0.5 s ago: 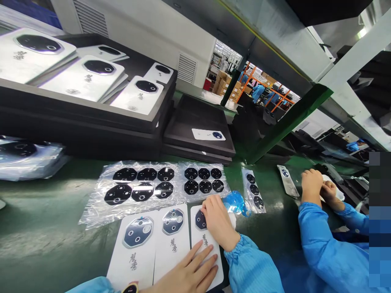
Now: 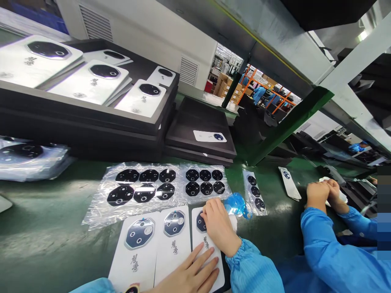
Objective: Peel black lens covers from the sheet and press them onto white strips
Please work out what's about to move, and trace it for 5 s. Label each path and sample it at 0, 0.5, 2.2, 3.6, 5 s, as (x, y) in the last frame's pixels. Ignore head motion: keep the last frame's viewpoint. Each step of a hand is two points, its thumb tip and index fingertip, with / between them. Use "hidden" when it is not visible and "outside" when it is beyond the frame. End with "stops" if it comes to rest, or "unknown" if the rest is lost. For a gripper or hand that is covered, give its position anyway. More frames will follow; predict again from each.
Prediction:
small blue protective film: (203, 222) (203, 222) (203, 222) (235, 203) hidden
left hand: outside/(219, 271) (211, 287)/(218, 271) unknown
right hand: (202, 210)/(201, 216) (206, 208)/(202, 215) (204, 211)/(200, 217) (236, 197)/(237, 199) (172, 208)/(171, 217)

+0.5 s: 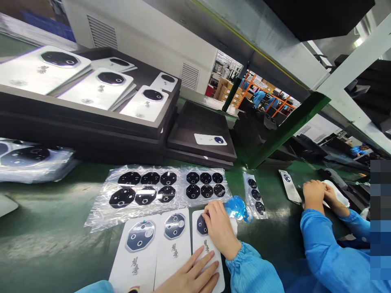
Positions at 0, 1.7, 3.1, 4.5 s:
small blue protective film: (203, 225) (203, 225) (235, 206) hidden
right hand: (207, 211)/(202, 218) (204, 214)/(201, 220) (237, 200)/(237, 202) (173, 210)/(172, 219)

